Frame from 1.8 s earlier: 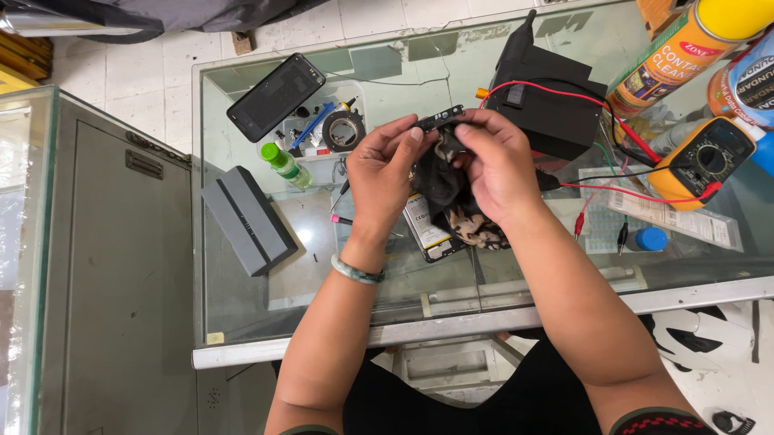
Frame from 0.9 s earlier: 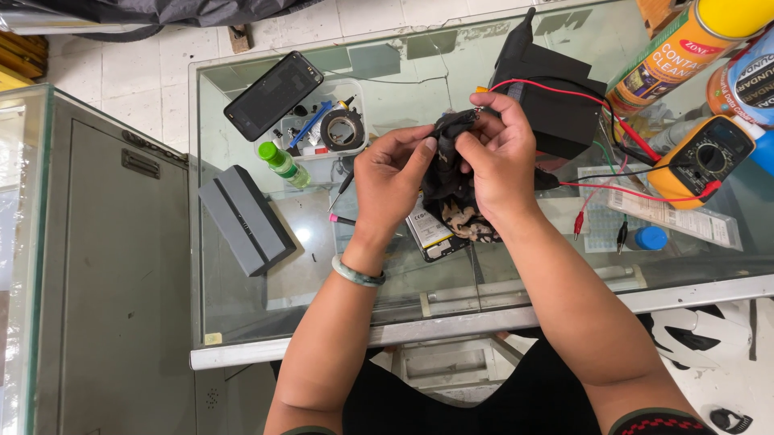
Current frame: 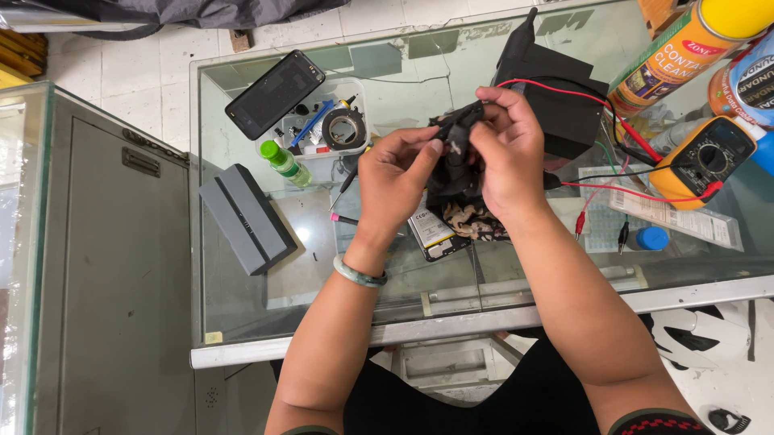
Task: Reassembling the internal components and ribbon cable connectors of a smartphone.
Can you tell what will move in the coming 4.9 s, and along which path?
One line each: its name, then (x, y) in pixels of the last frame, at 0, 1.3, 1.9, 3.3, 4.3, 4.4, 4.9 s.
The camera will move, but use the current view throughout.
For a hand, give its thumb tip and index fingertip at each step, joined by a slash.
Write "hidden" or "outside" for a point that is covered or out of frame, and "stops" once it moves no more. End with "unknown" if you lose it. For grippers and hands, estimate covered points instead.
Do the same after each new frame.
small black phone circuit board: (457, 115) (451, 118) (442, 126) (432, 120) (435, 129) (428, 130) (445, 126)
black patterned cloth: (458, 179) (440, 166) (436, 172) (435, 174) (432, 180) (429, 180) (438, 179)
left hand: (436, 143)/(433, 126) (405, 120)/(395, 112) (417, 146)/(392, 93) (426, 144)/(395, 101) (423, 133)/(404, 102) (418, 133)/(397, 107) (430, 144)/(413, 97)
right hand: (469, 122)/(479, 94) (452, 133)/(464, 113) (440, 145)/(460, 116) (449, 132)/(442, 147) (430, 148)/(433, 152) (423, 156)/(428, 151) (446, 143)/(445, 141)

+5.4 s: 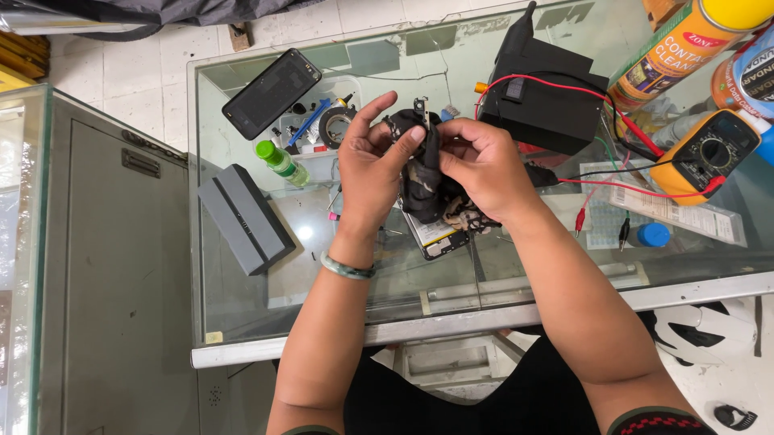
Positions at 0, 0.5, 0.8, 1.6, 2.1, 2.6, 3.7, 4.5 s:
small black phone circuit board: (424, 117) (426, 116) (432, 123) (431, 126) (428, 128) (432, 122) (355, 124) (400, 111)
black patterned cloth: (431, 178) (434, 175) (434, 181) (432, 186) (430, 189) (431, 181) (432, 179) (548, 200)
left hand: (420, 134)/(391, 98) (425, 131)/(393, 98) (435, 139)/(405, 103) (431, 137)/(398, 101) (425, 133)/(400, 104) (416, 130)/(390, 99) (351, 121)/(361, 121) (394, 120)/(378, 99)
right hand: (425, 152)/(427, 138) (450, 141)/(432, 147) (429, 149)/(440, 155) (421, 153)/(439, 163) (414, 161)/(436, 164) (429, 142)/(444, 153) (424, 141)/(443, 140) (546, 168)/(546, 159)

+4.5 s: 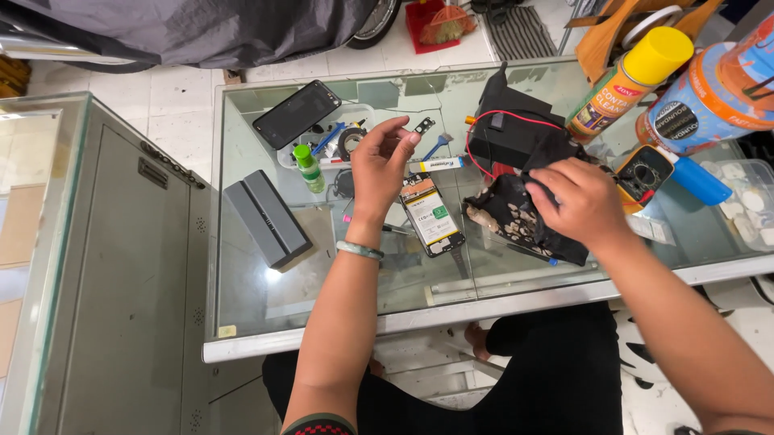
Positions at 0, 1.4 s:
small black phone circuit board: (421, 128) (445, 144)
black patterned cloth: (530, 208) (558, 198)
left hand: (416, 135)/(405, 118) (430, 150)/(422, 130)
right hand: (530, 180)/(530, 175) (466, 150)/(459, 128)

